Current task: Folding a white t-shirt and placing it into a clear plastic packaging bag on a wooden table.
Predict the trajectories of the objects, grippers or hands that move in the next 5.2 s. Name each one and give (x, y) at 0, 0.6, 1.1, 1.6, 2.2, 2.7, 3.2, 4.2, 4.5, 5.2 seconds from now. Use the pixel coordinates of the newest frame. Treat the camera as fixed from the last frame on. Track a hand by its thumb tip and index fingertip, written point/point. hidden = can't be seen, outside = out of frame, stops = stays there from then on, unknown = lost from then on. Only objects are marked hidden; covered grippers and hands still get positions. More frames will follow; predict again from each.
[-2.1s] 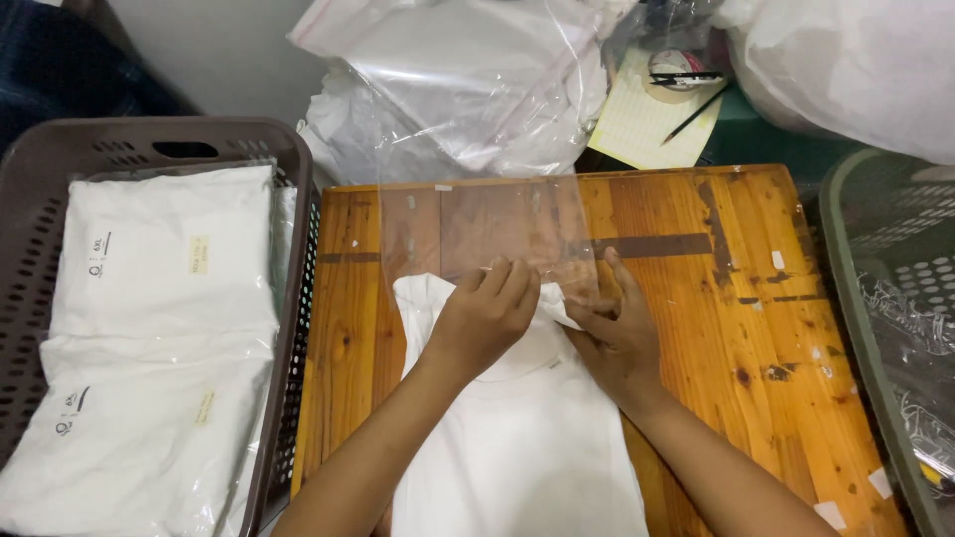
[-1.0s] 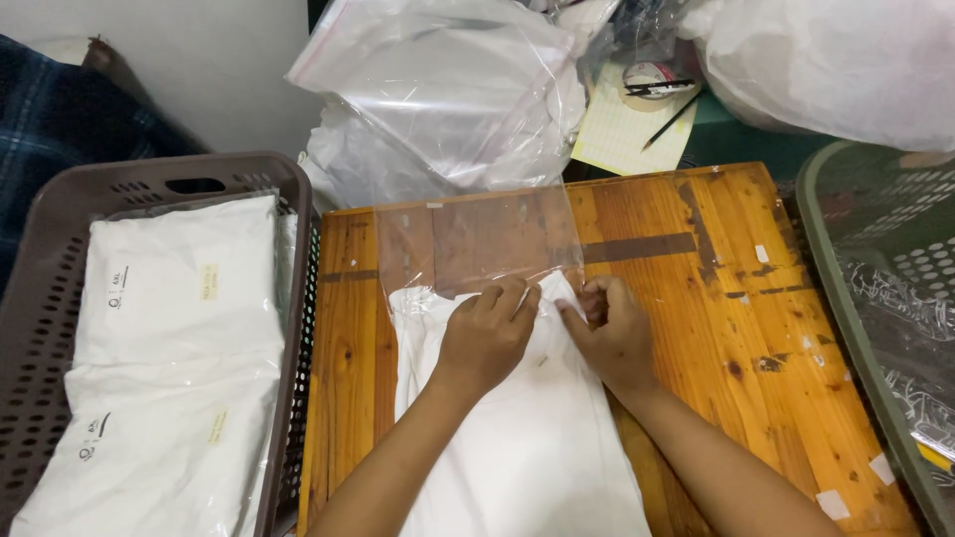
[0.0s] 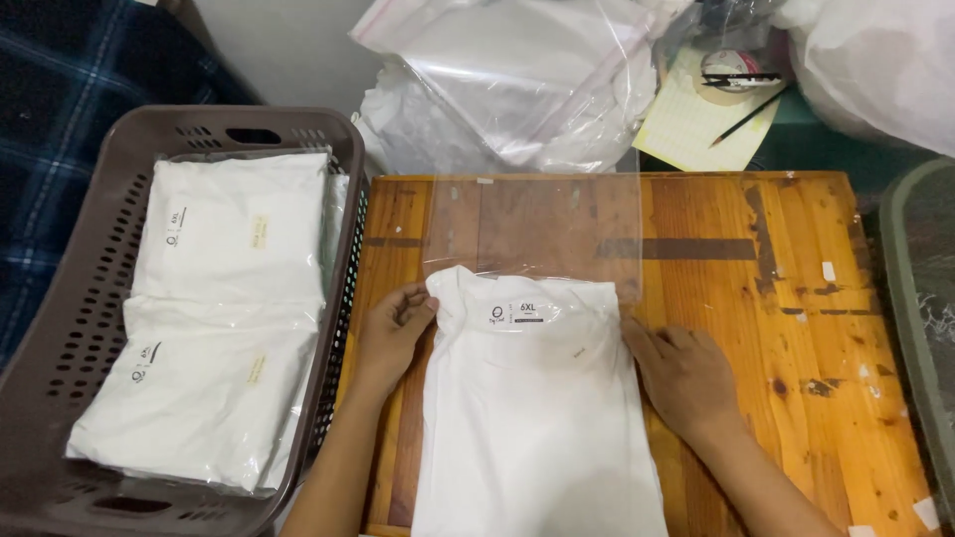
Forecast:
clear plastic packaging bag: (534, 231) (530, 229) (522, 237) (518, 239) (515, 247) (511, 249) (534, 241) (534, 239) (527, 249) (526, 247)
left hand: (435, 300)/(431, 288) (457, 286)/(452, 268) (458, 304)/(465, 291) (456, 315)/(465, 287) (457, 361)/(469, 314) (451, 384)/(458, 309) (487, 340)/(483, 295) (444, 319)/(448, 314) (424, 332)/(430, 332) (464, 333)/(471, 332)
right hand: (648, 348)/(640, 340) (619, 281)/(642, 247) (609, 298)/(634, 244) (604, 289)/(631, 229) (605, 341)/(605, 283) (610, 315)/(635, 268) (493, 335)/(490, 325) (512, 348)/(514, 320) (567, 341)/(565, 334) (608, 341)/(611, 334)

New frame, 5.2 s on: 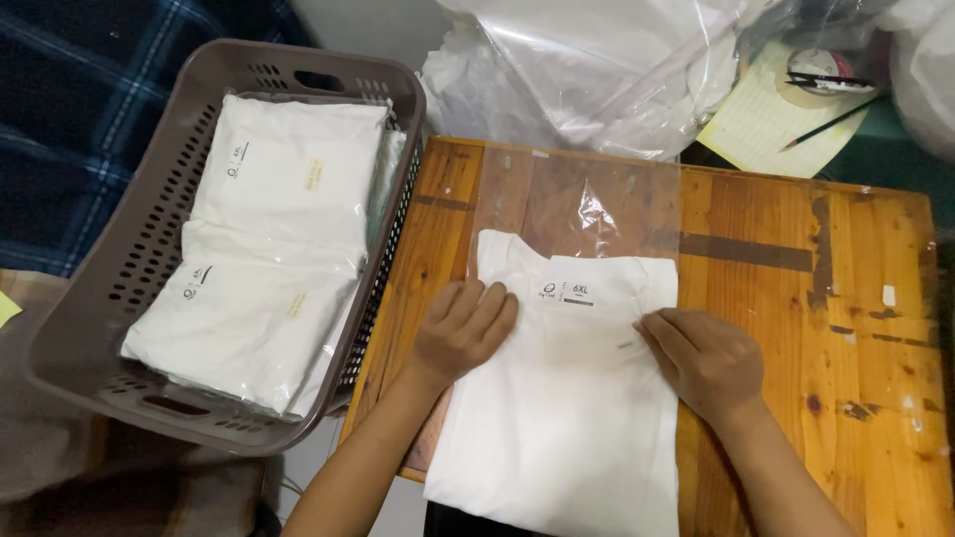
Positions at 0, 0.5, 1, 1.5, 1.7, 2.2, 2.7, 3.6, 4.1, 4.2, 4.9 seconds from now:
folded white t-shirt: (564, 385) (568, 382) (567, 381) (566, 383) (562, 384) (563, 382) (567, 395) (559, 404) (557, 411) (556, 409) (576, 391)
clear plastic packaging bag: (579, 221) (577, 220) (577, 222) (579, 222) (577, 224) (587, 236) (567, 253) (549, 276) (551, 295) (549, 294) (538, 299)
left hand: (505, 296)/(511, 295) (511, 311)/(512, 312) (512, 312)/(501, 309) (468, 297)/(470, 282) (463, 294)/(473, 276) (454, 300)/(466, 285) (473, 340)/(476, 328) (455, 403)/(456, 390) (450, 430)/(436, 391) (445, 448)/(421, 397) (519, 496)/(497, 449)
right hand: (645, 326)/(649, 319) (646, 329)/(648, 321) (647, 330)/(647, 323) (665, 340)/(684, 314) (674, 360)/(668, 327) (698, 372)/(652, 344) (701, 364)/(658, 334) (681, 426)/(646, 393) (676, 477)/(662, 420) (670, 464)/(685, 414) (686, 483)/(710, 406)

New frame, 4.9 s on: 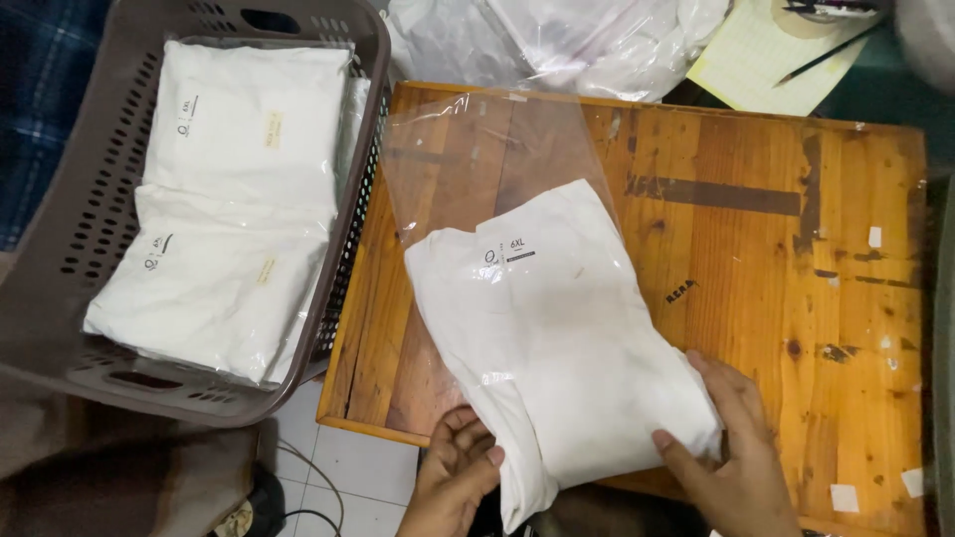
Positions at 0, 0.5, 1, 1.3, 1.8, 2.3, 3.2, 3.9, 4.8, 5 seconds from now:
folded white t-shirt: (555, 346) (580, 320) (586, 326) (559, 303) (513, 237) (493, 186) (514, 206) (516, 207) (527, 219) (530, 223)
clear plastic packaging bag: (515, 254) (528, 241) (534, 243) (525, 232) (526, 236) (530, 216) (532, 228) (534, 225) (545, 236) (547, 237)
left hand: (499, 452)/(477, 407) (556, 475)/(585, 406) (549, 392)/(535, 381) (527, 389)/(531, 401) (546, 374)/(533, 353) (567, 371)/(530, 344) (537, 401)/(518, 360) (547, 406)/(531, 401) (400, 161)/(383, 187) (400, 167)/(391, 178)
right hand: (665, 432)/(691, 356) (603, 439)/(617, 386) (684, 412)/(646, 390) (614, 391)/(596, 398) (539, 324)/(535, 303) (511, 280)/(506, 241) (575, 330)/(582, 271) (565, 336)/(594, 251) (510, 373)/(488, 327) (499, 385)/(477, 344)

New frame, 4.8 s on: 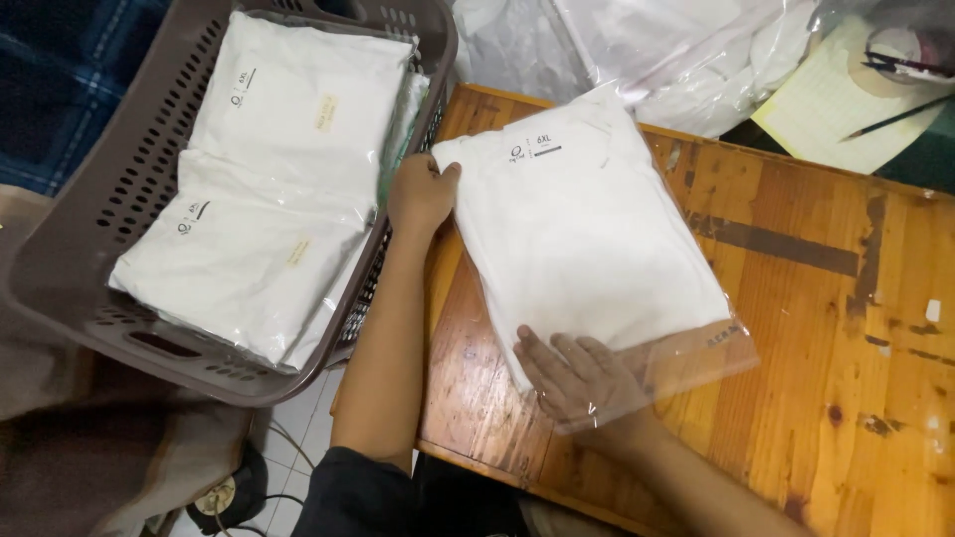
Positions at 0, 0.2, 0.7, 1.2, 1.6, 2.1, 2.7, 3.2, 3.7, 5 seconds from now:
folded white t-shirt: (576, 242) (578, 246) (578, 249) (582, 246) (594, 254) (585, 249) (580, 249) (576, 243) (579, 239) (579, 247)
left hand: (454, 163)/(434, 188) (452, 170)/(442, 179) (486, 164)/(449, 119) (508, 174)/(471, 131) (547, 194)/(505, 148) (655, 391)/(648, 405) (663, 402)/(645, 430) (667, 406)/(643, 429) (674, 409)/(641, 423) (653, 372)/(627, 344)
right hand: (535, 395)/(521, 346) (523, 406)/(508, 361) (565, 378)/(566, 306) (590, 339)/(638, 265) (593, 348)/(615, 277) (614, 323)/(614, 280) (551, 238)/(563, 183) (521, 180)/(562, 127) (471, 206)/(467, 162) (535, 343)/(513, 296)

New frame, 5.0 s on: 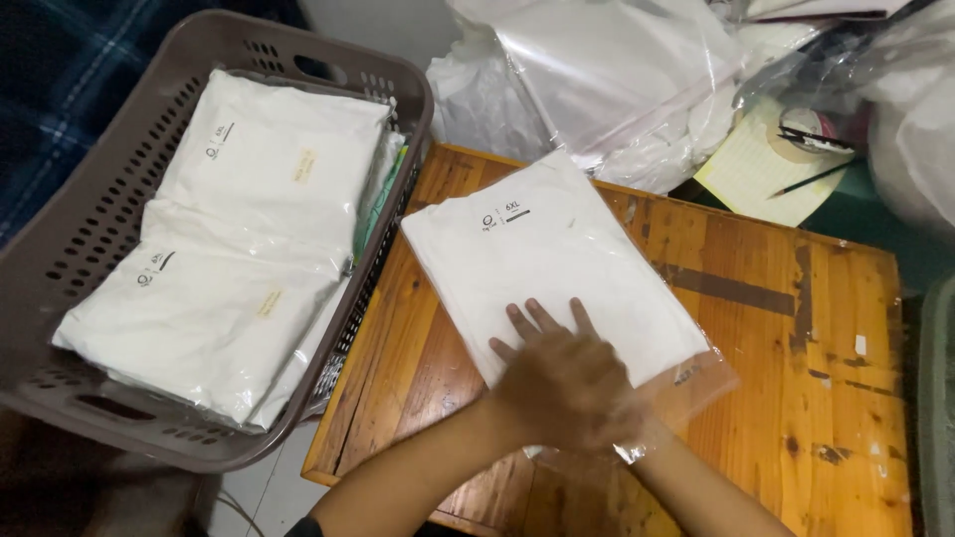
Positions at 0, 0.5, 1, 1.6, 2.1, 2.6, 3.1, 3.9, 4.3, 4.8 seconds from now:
folded white t-shirt: (552, 291) (552, 297) (565, 297) (552, 315) (543, 323) (544, 320) (552, 303) (581, 342) (570, 361) (595, 416)
clear plastic packaging bag: (564, 309) (563, 311) (576, 315) (554, 329) (546, 336) (548, 334) (560, 322) (586, 365) (580, 382) (605, 431)
left hand: (632, 408)/(605, 381) (485, 242)/(464, 200) (468, 251)/(436, 202) (478, 258)/(433, 216) (521, 294)/(521, 238) (527, 283)/(514, 229) (583, 442)/(593, 368) (495, 437)/(468, 388) (492, 445)/(483, 418) (524, 460)/(532, 465)
right hand: (515, 386)/(493, 340) (626, 373)/(649, 314) (745, 402)/(753, 382) (568, 247)/(565, 211) (553, 208)/(549, 184) (566, 212)/(554, 184) (628, 350)/(616, 300) (753, 364)/(708, 333) outside/(582, 457) (626, 529)/(605, 500)

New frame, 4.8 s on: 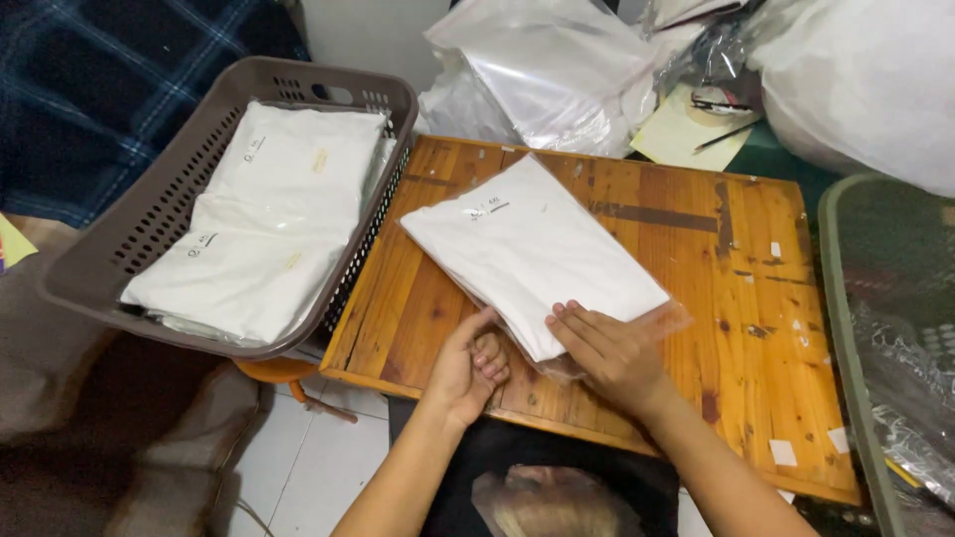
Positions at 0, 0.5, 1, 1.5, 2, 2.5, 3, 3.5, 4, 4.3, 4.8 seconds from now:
folded white t-shirt: (533, 258) (532, 305) (583, 265) (584, 264) (582, 260) (585, 253) (586, 270) (584, 276) (582, 279) (583, 281) (587, 291)
clear plastic packaging bag: (542, 268) (543, 310) (585, 280) (586, 278) (585, 275) (586, 272) (587, 289) (584, 295) (582, 294) (584, 298) (587, 305)
left hand: (489, 314)/(497, 322) (419, 313)/(425, 281) (532, 312)/(519, 260) (521, 362)/(528, 317) (528, 354)/(541, 321) (514, 342)/(523, 308) (499, 359)/(496, 324) (481, 377)/(461, 331) (477, 365)/(462, 352) (479, 376)/(471, 360) (489, 389)/(473, 362)
right hand: (566, 347)/(546, 320) (619, 327)/(616, 293) (654, 366)/(658, 354) (663, 368)/(671, 321) (675, 348)/(665, 333) (689, 344)/(677, 328) (689, 387)/(707, 357) (699, 395)/(700, 401) (696, 390)/(693, 401) (707, 382)/(702, 400) (703, 399)/(707, 376)

